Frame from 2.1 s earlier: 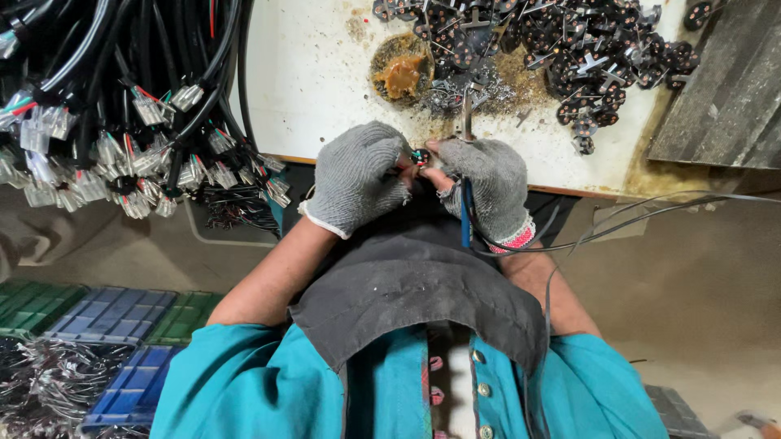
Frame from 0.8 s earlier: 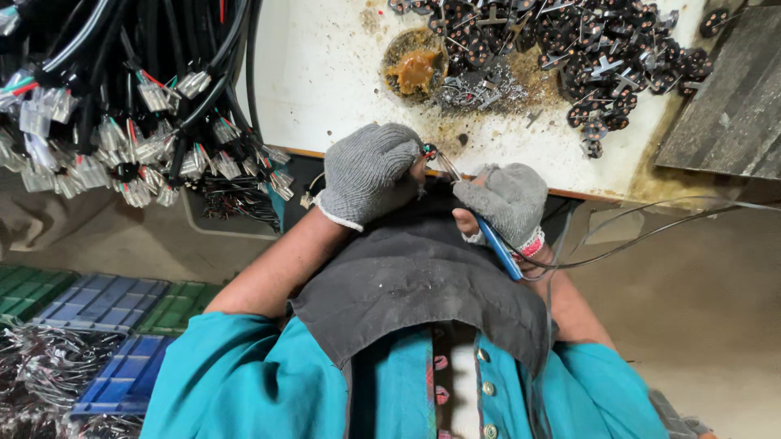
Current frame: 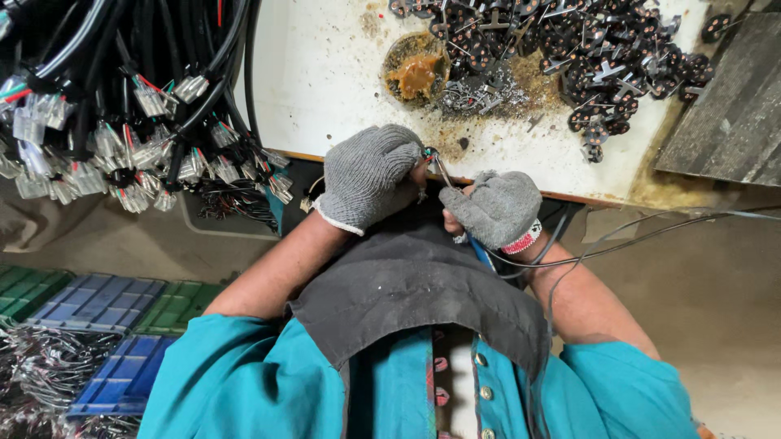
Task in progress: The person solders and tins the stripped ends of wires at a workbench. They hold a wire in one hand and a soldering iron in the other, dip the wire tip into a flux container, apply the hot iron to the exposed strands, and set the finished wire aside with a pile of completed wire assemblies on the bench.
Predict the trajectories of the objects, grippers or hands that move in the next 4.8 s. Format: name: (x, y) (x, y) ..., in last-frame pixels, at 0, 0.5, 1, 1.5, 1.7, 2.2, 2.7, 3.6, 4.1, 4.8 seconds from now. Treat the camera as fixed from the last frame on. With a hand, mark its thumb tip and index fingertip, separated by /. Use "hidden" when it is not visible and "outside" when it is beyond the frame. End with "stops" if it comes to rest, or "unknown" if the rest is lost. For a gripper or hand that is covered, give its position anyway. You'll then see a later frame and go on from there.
blue-handled soldering iron: (465, 219) (476, 222) (466, 219) (475, 223) (476, 225) (487, 224) (496, 203) (496, 165) (514, 180) (482, 195)
black cable with colored leads: (412, 166) (413, 164) (411, 160) (418, 163) (415, 166) (417, 164) (423, 163) (429, 158) (514, 11) hidden
round black contact plate: (430, 152) (429, 152) (426, 148) (433, 151) (431, 153) (433, 151) (438, 151) (451, 153) hidden hidden
left hand: (421, 169)/(418, 159) (420, 167)/(417, 159) (419, 163)/(413, 155) (427, 164)/(420, 158) (423, 161)/(418, 157) (426, 158)/(421, 155) (425, 159)/(424, 155) (427, 182)/(439, 152) (532, 127)/(598, 59) outside
right hand: (442, 210)/(458, 221) (452, 212)/(454, 201) (444, 210)/(455, 220) (451, 210)/(452, 200) (456, 213)/(452, 201) (465, 217)/(461, 201) (463, 183)/(474, 176) (459, 160)/(460, 148) (471, 165)/(503, 150) (452, 180)/(444, 171)

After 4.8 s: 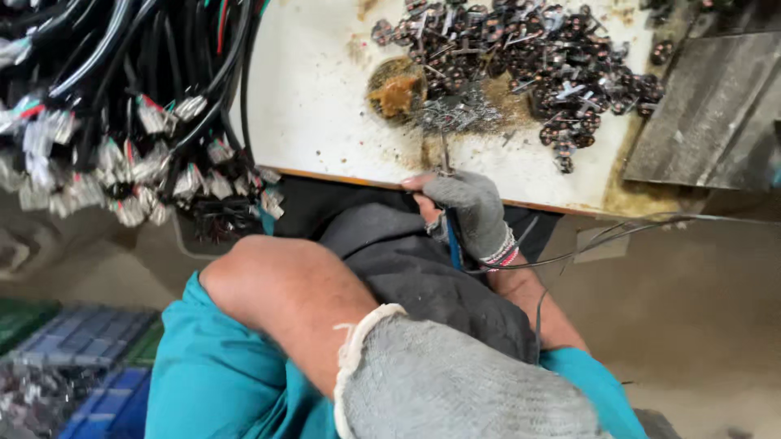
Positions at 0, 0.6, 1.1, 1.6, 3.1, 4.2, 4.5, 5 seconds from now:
blue-handled soldering iron: (449, 205) (565, 144) (505, 180) (468, 184) (457, 179) (483, 195) stops
black cable with colored leads: hidden hidden hidden hidden (225, 90) (402, 196) (399, 188) (401, 199)
round black contact plate: hidden (533, 105) (449, 178) (437, 166) (425, 162) stops
left hand: (480, 419)/(529, 433) outside unknown
right hand: (421, 192)/(413, 183) (532, 120)/(564, 110) (458, 170)/(502, 149) (444, 169)/(449, 159) (422, 174)/(431, 158) (425, 194)/(429, 185) stops

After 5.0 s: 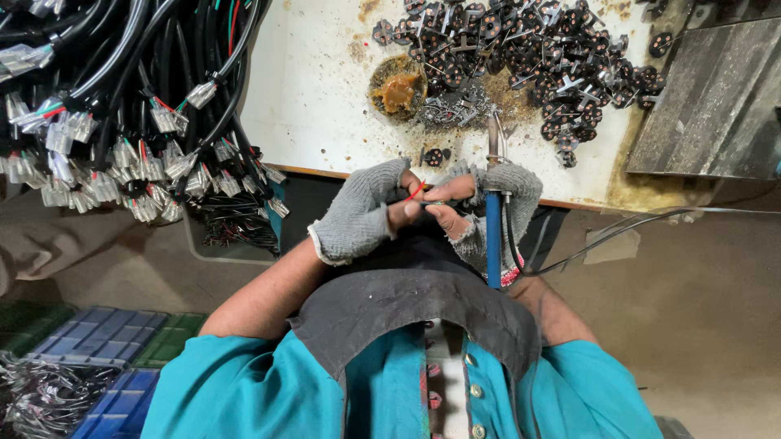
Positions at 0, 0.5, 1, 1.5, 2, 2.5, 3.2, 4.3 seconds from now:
blue-handled soldering iron: (493, 196) (494, 195) (490, 189) (481, 179) (471, 179) (465, 188) (467, 225) (459, 227)
black cable with colored leads: (411, 198) (405, 193) (401, 191) (335, 124) (347, 110) (385, 176) (397, 177) (398, 179)
round black contact plate: (433, 157) (433, 157) (433, 157) (432, 157) (435, 155) (415, 164) stops
left hand: (419, 206)/(411, 201) (422, 200)/(409, 193) (418, 203)/(408, 190) (366, 123)/(352, 126) (374, 108)/(360, 108) (396, 183)/(394, 174) (406, 182)/(400, 174) (409, 187)/(404, 171)
right hand: (434, 195)/(437, 187) (434, 196)/(438, 188) (434, 196)/(439, 190) (451, 163)/(457, 155) (443, 171)/(444, 151) (421, 184)/(437, 158) (437, 220)/(445, 202) (441, 220)/(445, 219)

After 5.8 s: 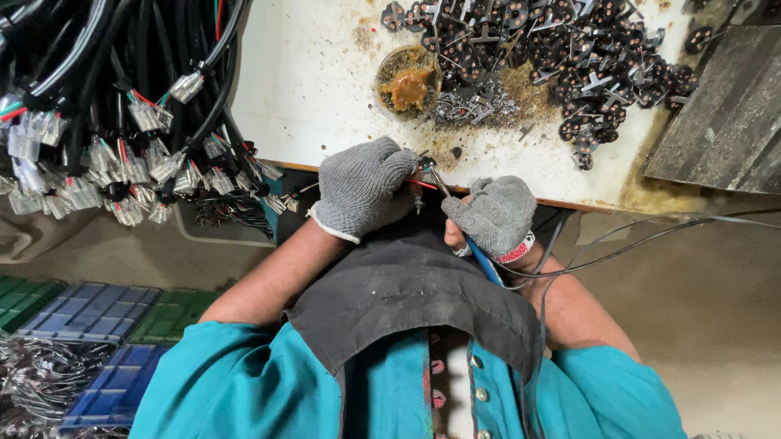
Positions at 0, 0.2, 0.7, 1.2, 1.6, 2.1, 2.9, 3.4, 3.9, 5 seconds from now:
blue-handled soldering iron: (466, 232) (464, 228) (489, 201) (479, 174) (483, 181) (477, 189) (490, 189) (505, 175) (495, 172) (488, 181)
black cable with colored leads: (408, 179) (405, 177) (405, 175) (405, 173) (404, 174) (406, 171) (401, 186) (336, 87) (343, 86) (366, 177)
round black contact plate: (427, 163) (427, 161) (426, 163) (426, 160) (424, 162) (425, 157) (407, 146) (345, 51) (355, 56) (394, 152)
left hand: (412, 185)/(411, 169) (412, 181)/(412, 166) (412, 179)/(413, 170) (413, 185)/(412, 166) (413, 178)/(409, 166) (419, 178)/(411, 162) (421, 198)/(407, 186) (364, 88)/(346, 91) (370, 87)/(353, 90) (376, 187)/(364, 181)
right hand: (453, 224)/(447, 212) (454, 218)/(448, 209) (456, 202)/(478, 162) (444, 169)/(467, 147) (427, 188)/(445, 170) (428, 181)/(435, 179) (432, 193)/(457, 172) (459, 153)/(483, 151) (453, 153)/(462, 153) (440, 170)/(454, 156)

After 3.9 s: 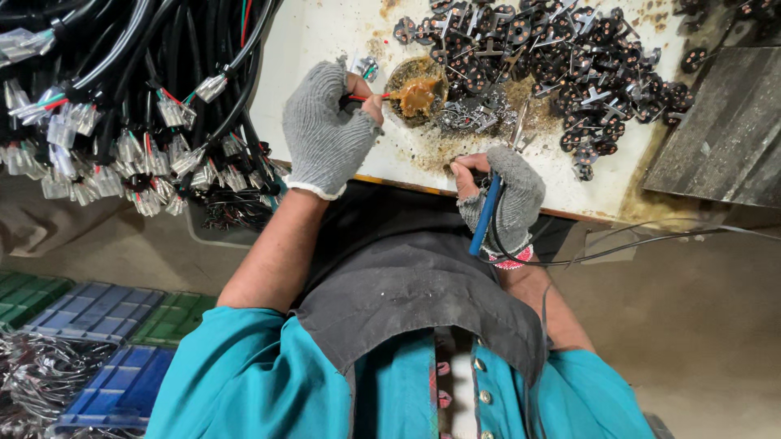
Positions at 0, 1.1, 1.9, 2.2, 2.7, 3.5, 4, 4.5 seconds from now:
blue-handled soldering iron: (497, 183) (490, 191) (470, 187) (474, 187) (471, 187) (475, 230) (462, 231) (460, 232)
black cable with colored leads: (354, 96) (372, 182) (404, 174) (407, 172) stops
round black contact plate: (366, 68) (399, 159) (429, 167) stops
left hand: (379, 98)/(363, 100) (381, 192)/(370, 186) (415, 178)/(405, 173) (416, 179)/(407, 171) (426, 177)/(409, 169) stops
right hand: (457, 163)/(465, 163) (443, 179)/(457, 166) (438, 173)/(440, 151) (431, 188)/(445, 159) (424, 183)/(443, 163) (443, 228)/(457, 201) (442, 210)/(452, 230) (442, 215)/(456, 230)

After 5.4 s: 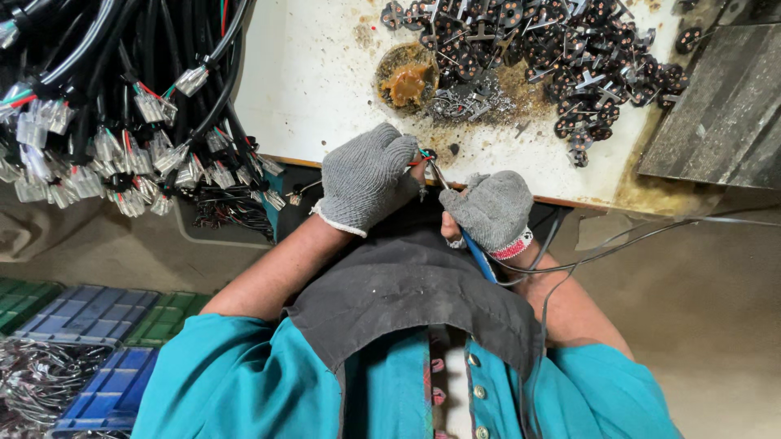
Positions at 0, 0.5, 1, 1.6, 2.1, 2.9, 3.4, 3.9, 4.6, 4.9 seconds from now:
blue-handled soldering iron: (463, 224) (467, 224) (530, 132) (511, 155) (484, 152) (462, 178) (482, 179) (481, 183) (480, 183) (486, 164)
black cable with colored leads: (410, 162) (411, 161) (409, 162) (412, 159) (413, 161) (409, 161) (404, 161) (413, 168) (430, 29) hidden
round black contact plate: hidden hidden (484, 140) (460, 146) (456, 135) (446, 138) (446, 138) (446, 138) (447, 142) hidden
left hand: (422, 160)/(407, 163) (423, 160)/(406, 163) (423, 159)/(408, 162) (423, 156)/(407, 158) (421, 159)/(407, 162) (417, 159)/(406, 157) (415, 156)/(406, 157) (422, 174)/(419, 164) (492, 14)/outside (488, 203)/(509, 187)
right hand: (442, 213)/(440, 201) (441, 207)/(438, 197) (492, 109)/(522, 88) (473, 141)/(502, 114) (456, 142)/(463, 133) (442, 158)/(438, 158) (436, 174)/(451, 145) (432, 181)/(446, 151) (464, 158)/(453, 145) (463, 150)/(465, 133)

